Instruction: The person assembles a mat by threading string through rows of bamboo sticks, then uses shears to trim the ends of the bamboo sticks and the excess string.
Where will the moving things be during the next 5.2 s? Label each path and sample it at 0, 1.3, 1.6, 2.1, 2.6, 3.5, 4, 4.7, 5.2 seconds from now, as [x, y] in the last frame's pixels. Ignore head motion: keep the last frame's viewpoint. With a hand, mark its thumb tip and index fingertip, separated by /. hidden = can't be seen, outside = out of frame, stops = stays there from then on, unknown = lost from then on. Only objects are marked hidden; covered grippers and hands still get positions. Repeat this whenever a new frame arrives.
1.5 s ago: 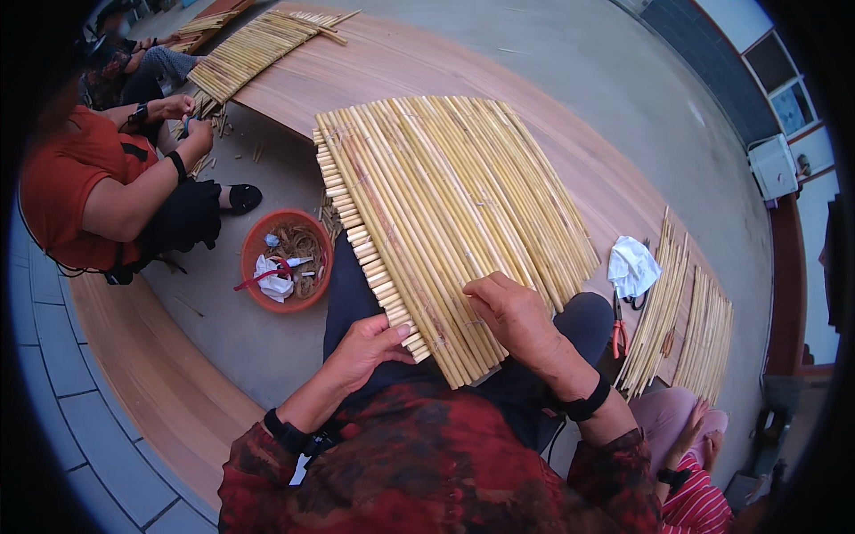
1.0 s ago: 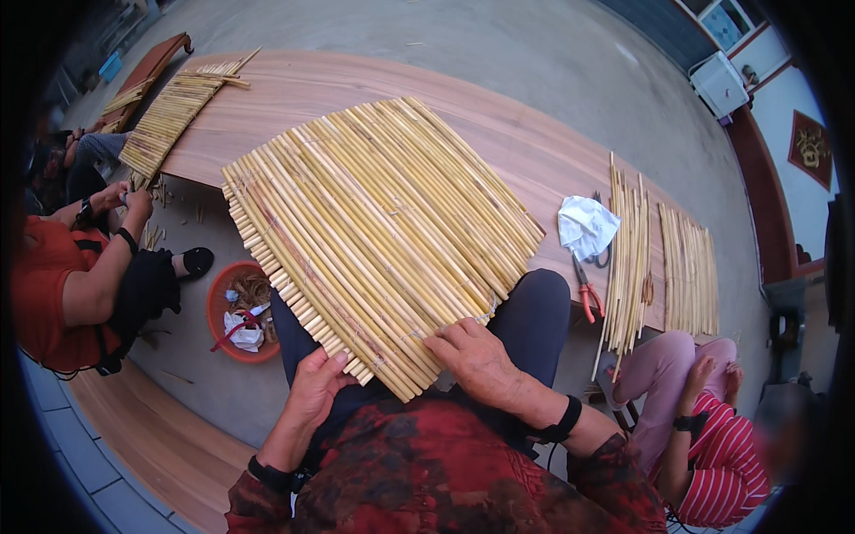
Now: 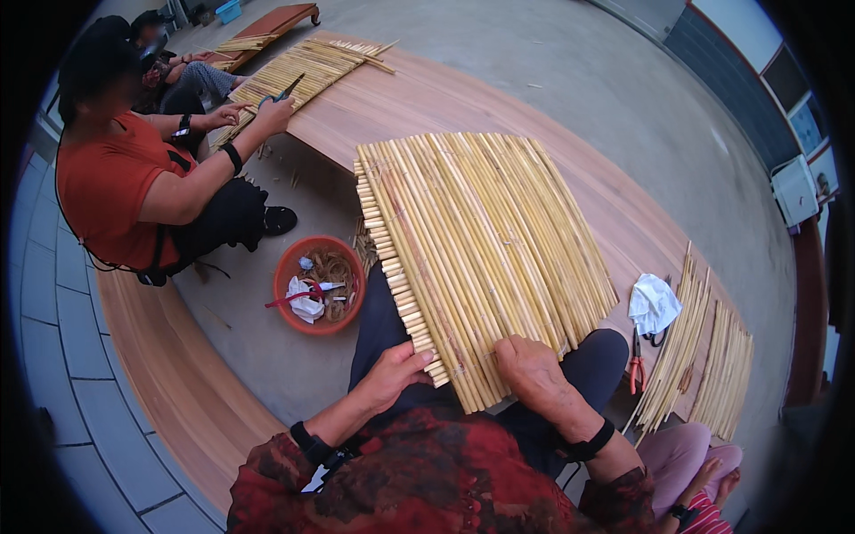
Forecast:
bamboo stick mat: [478, 254] [603, 144] [598, 127] [604, 161] [594, 157] [481, 170] [424, 240] [415, 228] [418, 226]
needle with thin gray string: hidden [666, 218] [687, 193] [610, 144] [544, 194] hidden hidden hidden hidden
left hand: [429, 352]/[442, 347] [660, 225]/[663, 216] [668, 185]/[667, 183] [506, 113]/[504, 108] [361, 165]/[360, 168] [485, 303]/[495, 272] [377, 343]/[394, 307] [381, 333]/[398, 307] [384, 327]/[397, 306]
right hand: [504, 358]/[508, 359] [714, 251]/[715, 218] [718, 254]/[717, 221] [716, 246]/[712, 217] [709, 230]/[703, 206] [534, 372]/[561, 301] [451, 378]/[445, 355] [430, 333]/[421, 313] [430, 309]/[426, 297]

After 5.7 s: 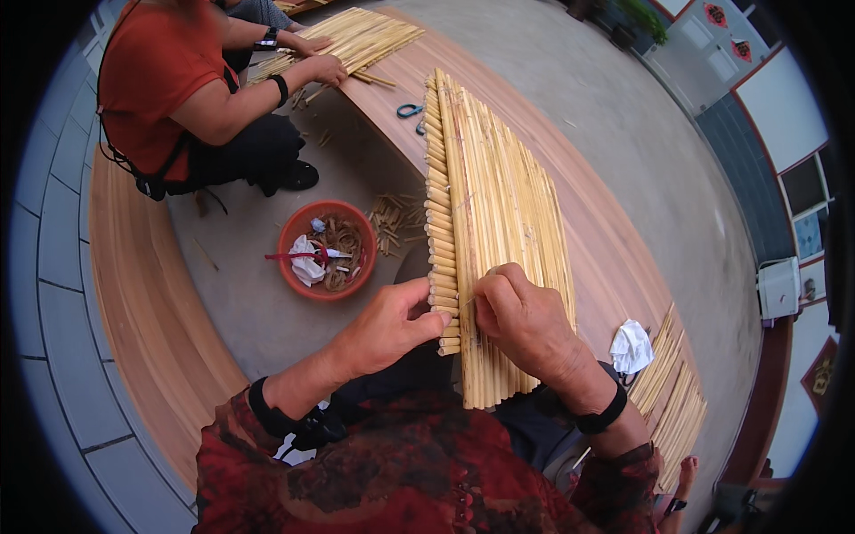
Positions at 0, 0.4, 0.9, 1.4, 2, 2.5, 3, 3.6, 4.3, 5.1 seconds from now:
bamboo stick mat: [494, 234] [498, 235] [497, 246] [490, 259] [487, 255] [614, 216] [638, 254] [617, 274] [590, 282] [577, 297]
needle with thin gray string: hidden hidden hidden [541, 351] [409, 346] [504, 275] [615, 289] [604, 321] [596, 331] [593, 349]
left hand: [449, 313]/[457, 300] [458, 342]/[461, 330] [438, 336]/[458, 315] [433, 358]/[449, 343] [400, 337]/[407, 333] [368, 279]/[372, 278] [461, 314]/[463, 317] [503, 362]/[502, 356] [470, 369]/[522, 349] [464, 336]/[506, 330]
right hand: [484, 305]/[489, 296] [491, 302]/[493, 290] [480, 406]/[495, 342] [481, 387]/[482, 350] [489, 390]/[486, 352] [632, 333]/[647, 301] [680, 359]/[686, 341] [648, 373]/[657, 355] [620, 378]/[626, 360] [617, 383]/[629, 371]

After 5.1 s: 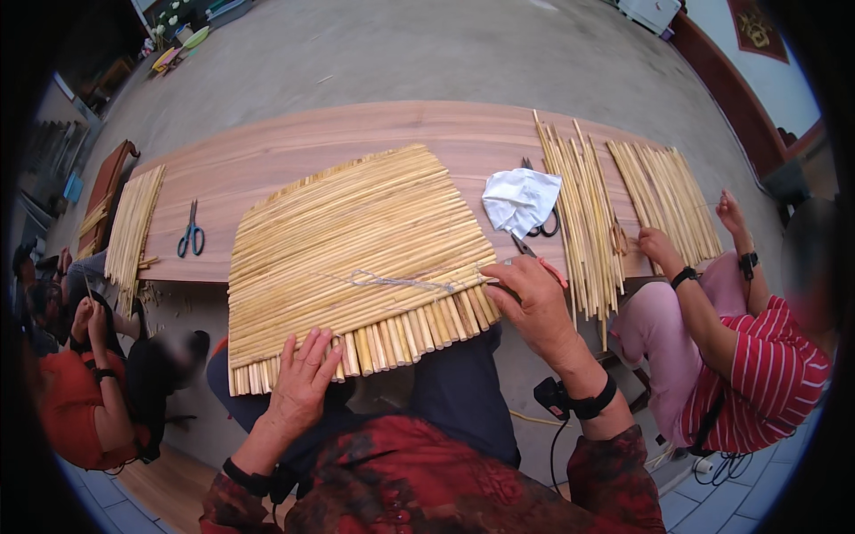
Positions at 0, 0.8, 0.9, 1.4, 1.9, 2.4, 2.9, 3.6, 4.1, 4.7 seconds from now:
bamboo stick mat: [358, 264] [345, 258] [343, 259] [341, 258] [346, 258] [342, 258] [344, 258] [346, 258] [353, 253] [352, 251]
needle with thin gray string: [430, 284] [419, 275] [415, 275] [434, 271] [400, 278] [423, 265] [452, 265] [510, 293] [481, 293] [473, 284]
left hand: [320, 379]/[338, 348] [336, 376]/[339, 338] [357, 356]/[353, 324] [434, 292]/[430, 284] [271, 252]/[282, 253] [411, 375]/[421, 324] unknown
right hand: [497, 286]/[496, 263] [450, 253]/[451, 262] [441, 255]/[443, 265] [455, 241]/[434, 239] [463, 279]/[461, 264] [465, 248]/[462, 238] [486, 232]/[483, 238] [576, 262]/[570, 256] [507, 295]/[508, 288] [500, 275]/[493, 279]

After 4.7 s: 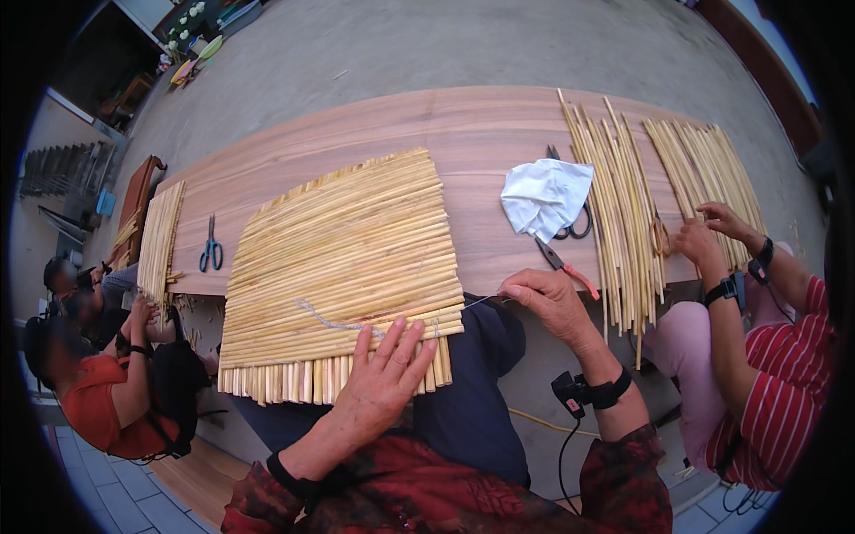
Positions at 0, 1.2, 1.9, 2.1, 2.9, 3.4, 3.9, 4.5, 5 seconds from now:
bamboo stick mat: [343, 271] [355, 285] [358, 286] [359, 287] [360, 292] [278, 238] [254, 233] [277, 241] [287, 275]
needle with thin gray string: [481, 300] [478, 333] [475, 353] [479, 356] [487, 348] [328, 317] [248, 315] [260, 396] [426, 308]
left hand: [405, 375]/[430, 343] [392, 407]/[416, 389] [393, 411]/[414, 392] [392, 410]/[414, 392] [358, 405]/[392, 377] [236, 391]/[211, 341] [210, 397]/[187, 347] [238, 401]/[220, 363] [299, 403]/[295, 377]
right hand: [509, 293]/[503, 296] [505, 316]/[492, 318] [502, 320]/[484, 328] [513, 325]/[495, 335] [566, 340]/[539, 340] [410, 323]/[389, 293] [293, 346]/[296, 332] [285, 460]/[280, 456] [520, 270]/[514, 272]

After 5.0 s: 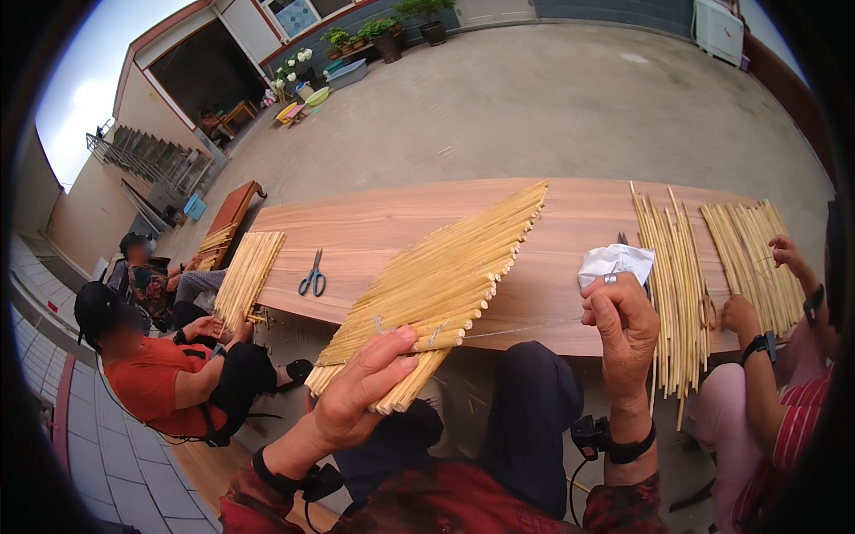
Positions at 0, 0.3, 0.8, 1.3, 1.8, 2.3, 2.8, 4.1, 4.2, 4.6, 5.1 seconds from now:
bamboo stick mat: [427, 294] [445, 339] [447, 344] [438, 343] [429, 344] [428, 347] [440, 338] [440, 334] [441, 333] [455, 312] [460, 309]
needle with thin gray string: [524, 330] [570, 378] [521, 386] [490, 408] [478, 411] [464, 414] [520, 395] [520, 420] stops
left hand: [403, 396]/[418, 366] [450, 444]/[472, 429] [458, 449]/[476, 433] [464, 446]/[480, 431] [465, 447]/[483, 430] [458, 447]/[475, 431] [451, 448]/[474, 433] [414, 451]/[413, 431] [407, 448]/[403, 420] [418, 412]/[414, 385] [408, 396]/[420, 398]
right hand: [589, 306]/[584, 309] [646, 324]/[637, 329] [562, 387]/[548, 375] [525, 422]/[519, 412] [520, 415]/[519, 408] [510, 412]/[505, 403] [577, 341]/[574, 335] [554, 324]/[549, 320] [555, 320]/[551, 315] [567, 298]/[560, 286] [570, 284]/[572, 285]

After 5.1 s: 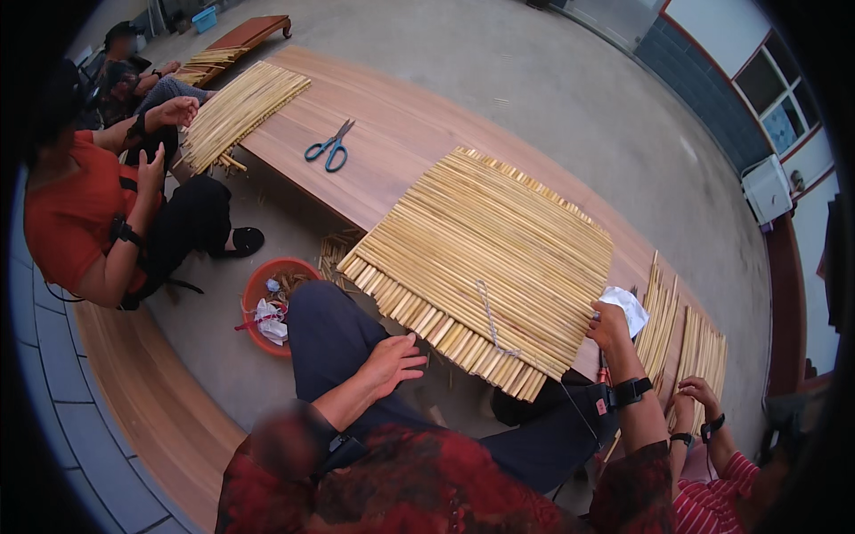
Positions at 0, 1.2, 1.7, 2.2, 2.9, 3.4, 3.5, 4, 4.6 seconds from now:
left hand: [415, 334]/[416, 337] [414, 310]/[424, 316] [410, 314]/[417, 318] [419, 321]/[425, 324] [364, 301]/[370, 285] [357, 300]/[363, 286] [359, 300]/[366, 285] [355, 295]/[363, 283] [354, 292]/[362, 282]
right hand: [598, 304]/[595, 304] [545, 351]/[570, 333] [534, 357]/[540, 349] [539, 345]/[546, 337] [581, 381]/[591, 360] [588, 381]/[598, 366] [588, 379]/[597, 365] [598, 361]/[600, 349] [596, 391]/[604, 384]

